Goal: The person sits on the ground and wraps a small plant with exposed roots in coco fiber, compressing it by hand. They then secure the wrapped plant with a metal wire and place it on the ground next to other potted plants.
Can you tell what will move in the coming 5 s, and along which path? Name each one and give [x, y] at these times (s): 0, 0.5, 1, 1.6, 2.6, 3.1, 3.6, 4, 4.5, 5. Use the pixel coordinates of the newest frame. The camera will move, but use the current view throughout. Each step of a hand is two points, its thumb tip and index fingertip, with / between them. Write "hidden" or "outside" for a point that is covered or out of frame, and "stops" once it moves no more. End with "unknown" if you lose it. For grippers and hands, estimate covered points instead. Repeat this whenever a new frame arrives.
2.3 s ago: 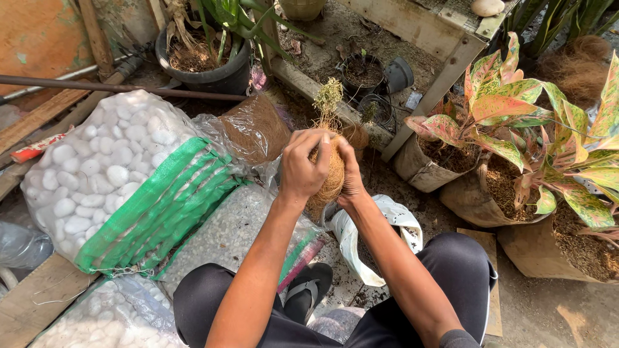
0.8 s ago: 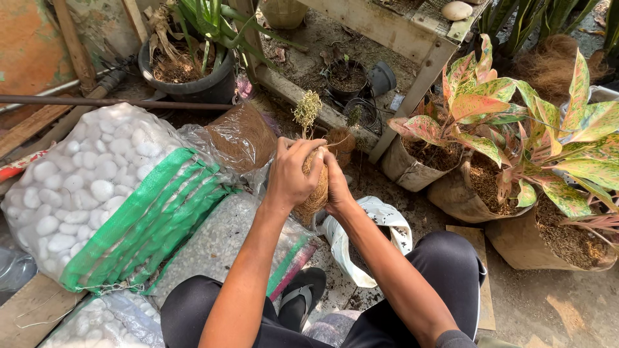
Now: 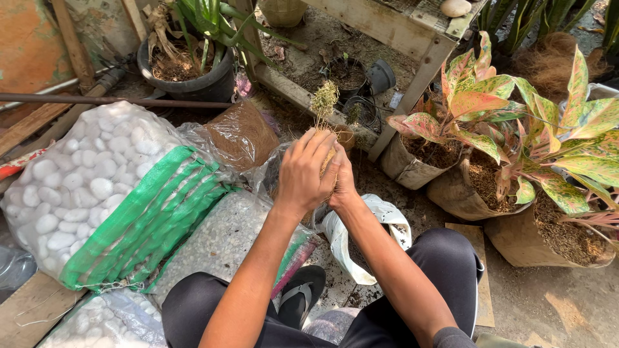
small plant wrapped in coco fiber: [327, 164] [329, 161] [326, 164] [331, 164] [334, 157] [321, 170] [320, 169] [321, 168] [333, 164] [372, 168]
left hand: [336, 155]/[332, 137] [338, 158]/[338, 143] [331, 154]/[334, 141] [338, 161]/[335, 145] [350, 182]/[348, 161] [288, 156]/[315, 152] [293, 156]/[316, 149] [294, 155]/[313, 149] [300, 144]/[301, 135] [348, 159]/[356, 156]
right hand: [339, 143]/[321, 140] [341, 142]/[326, 138] [339, 143]/[326, 138] [345, 149]/[328, 145] [356, 151]/[335, 142] [347, 147]/[328, 139] [342, 147]/[324, 143] [344, 147]/[321, 145] [358, 147]/[331, 146] [405, 152]/[375, 147]

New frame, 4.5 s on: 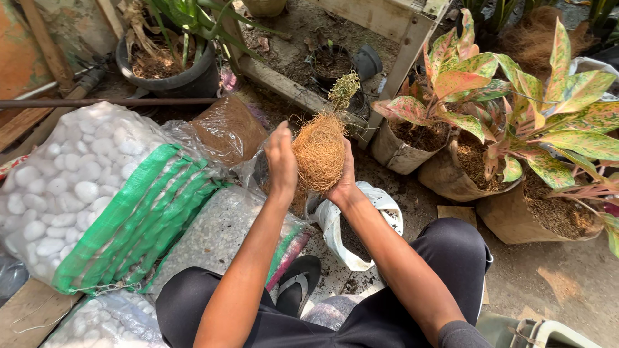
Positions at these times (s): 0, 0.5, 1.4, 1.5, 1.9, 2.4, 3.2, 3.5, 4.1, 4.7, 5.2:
small plant wrapped in coco fiber: [319, 153] [358, 154] [474, 168] [476, 168] [467, 168] [461, 169] [352, 181] [322, 192] [319, 194] [316, 192] [313, 193]
gray metal wire: hidden hidden hidden hidden hidden [401, 69] [279, 154] [255, 136] [293, 227] [314, 133] [289, 154]
left hand: [284, 133]/[286, 125] [336, 147]/[344, 143] [426, 151]/[414, 140] [424, 149]/[411, 139] [426, 137]/[419, 146] [394, 74]/[392, 81] [280, 162]/[288, 171] [247, 149]/[256, 149] [284, 229]/[274, 228] [331, 182]/[315, 182] [278, 154]/[287, 161]
right hand: [343, 134]/[317, 134] [389, 136]/[359, 133] [524, 162]/[487, 148] [522, 164]/[487, 150] [513, 162]/[477, 151] [505, 162]/[468, 150] [379, 162]/[349, 160] [336, 170]/[322, 174] [333, 175]/[315, 179] [326, 181]/[309, 182] [331, 171]/[309, 173]

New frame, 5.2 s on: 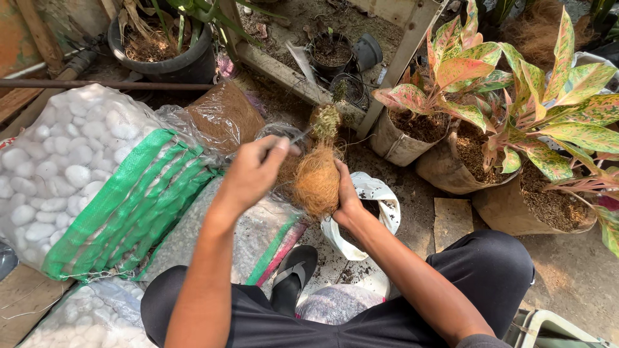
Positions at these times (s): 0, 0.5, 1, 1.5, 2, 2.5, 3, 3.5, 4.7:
small plant wrapped in coco fiber: [317, 182] [336, 166] [325, 171] [322, 171] [323, 172] [322, 175] [324, 178] [316, 218] [350, 166]
gray metal wire: [299, 138] [285, 166] [323, 180] [322, 192] [320, 198] [305, 185] [315, 190] [336, 229] [343, 179]
left hand: [288, 138]/[296, 146] [257, 166]/[255, 161] [308, 173]/[288, 176] [309, 188]/[290, 185] [321, 191]/[306, 185] [282, 183]/[265, 183] [276, 176]/[261, 180] [298, 175]/[274, 186] [314, 229]/[312, 235]
right hand: [337, 159]/[314, 161] [361, 148]/[335, 149] [347, 152]/[325, 155] [341, 153]/[320, 156] [340, 155]/[319, 157] [345, 155]/[325, 159] [346, 150]/[316, 156] [319, 173]/[310, 188] [378, 146]/[351, 151]

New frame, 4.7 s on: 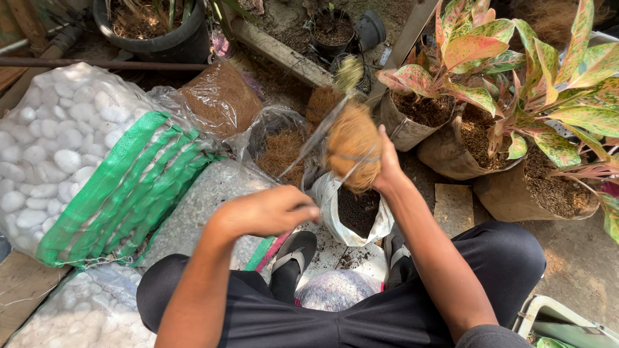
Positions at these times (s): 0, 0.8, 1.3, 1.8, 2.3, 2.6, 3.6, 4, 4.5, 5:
small plant wrapped in coco fiber: [354, 147] [349, 162] [318, 209] [329, 176] [350, 147] [346, 155] [318, 179] [327, 169] [336, 162] [339, 154]
gray metal wire: [346, 160] [351, 180] [331, 212] [329, 187] [359, 157] [356, 165] [324, 186] [330, 173] [340, 165] [344, 161]
left hand: [317, 213]/[315, 218] [255, 149]/[242, 152] [284, 145]/[272, 153] [317, 191]/[313, 189] [356, 218]/[352, 225] [321, 189]/[325, 188] [288, 146]/[286, 147] [320, 185]/[318, 187] [332, 190]/[327, 192] [334, 188]/[328, 192]
right hand: [383, 126]/[355, 132] [362, 131]/[331, 137] [313, 173]/[304, 195] [340, 146]/[320, 153] [371, 136]/[345, 132] [364, 139]/[337, 138] [332, 149]/[312, 159] [343, 147]/[326, 149] [355, 145]/[336, 145] [361, 144]/[340, 143]

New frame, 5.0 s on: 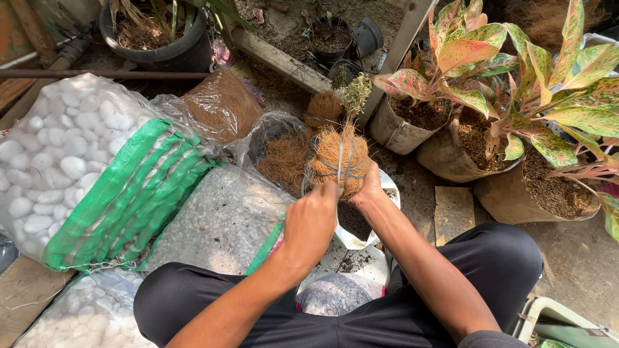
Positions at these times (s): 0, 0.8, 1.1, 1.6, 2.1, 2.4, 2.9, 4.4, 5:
small plant wrapped in coco fiber: [339, 160] [351, 148] [348, 143] [349, 136] [359, 140] [368, 139] [344, 140] [352, 167] [347, 164]
gray metal wire: [343, 166] [353, 149] [350, 141] [350, 131] [370, 132] [380, 130] [355, 150] [351, 158] [351, 156]
left hand: [334, 193]/[327, 197] [340, 184]/[338, 175] [336, 180]/[335, 169] [338, 177]/[338, 167] [342, 178]/[342, 177] [338, 171]/[340, 175] [312, 156]/[313, 161] [332, 162]/[325, 151] [323, 164]/[323, 157]
right hand: [360, 150]/[340, 149] [379, 138]/[352, 131] [398, 132]/[348, 128] [384, 126]/[352, 123] [390, 128]/[345, 124] [395, 137]/[349, 128] [378, 132]/[341, 134] [387, 144]/[359, 135] [383, 140]/[354, 135]

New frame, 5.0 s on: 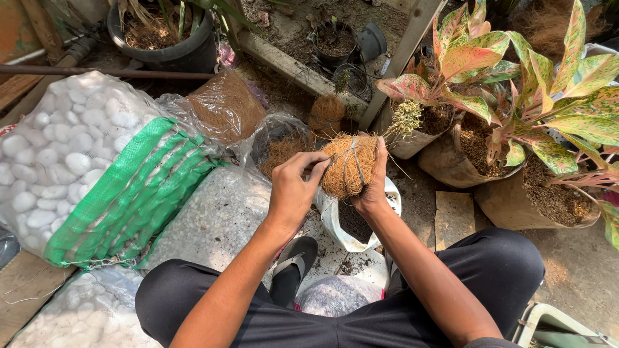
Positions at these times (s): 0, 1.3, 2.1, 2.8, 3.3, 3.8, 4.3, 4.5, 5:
small plant wrapped in coco fiber: [349, 165] [346, 168] [345, 167] [346, 166] [344, 165] [322, 156] [310, 120] [328, 103] [350, 99]
gray metal wire: [353, 157] [346, 159] [346, 157] [349, 154] [347, 158] [325, 157] [309, 117] [328, 102] [351, 102]
left hand: [325, 164]/[325, 157] [325, 167]/[322, 161] [326, 163]/[324, 168] [327, 155]/[321, 150] [330, 152]/[324, 144] [339, 176]/[307, 142] [322, 123]/[304, 111] [336, 107]/[316, 97] [363, 110]/[337, 96]
right hand: [385, 141]/[357, 136] [378, 141]/[353, 139] [375, 140]/[344, 142] [378, 137]/[344, 140] [374, 139]/[346, 143] [374, 141]/[351, 148] [370, 108]/[356, 117] [374, 127]/[368, 134] [355, 143]/[357, 138]

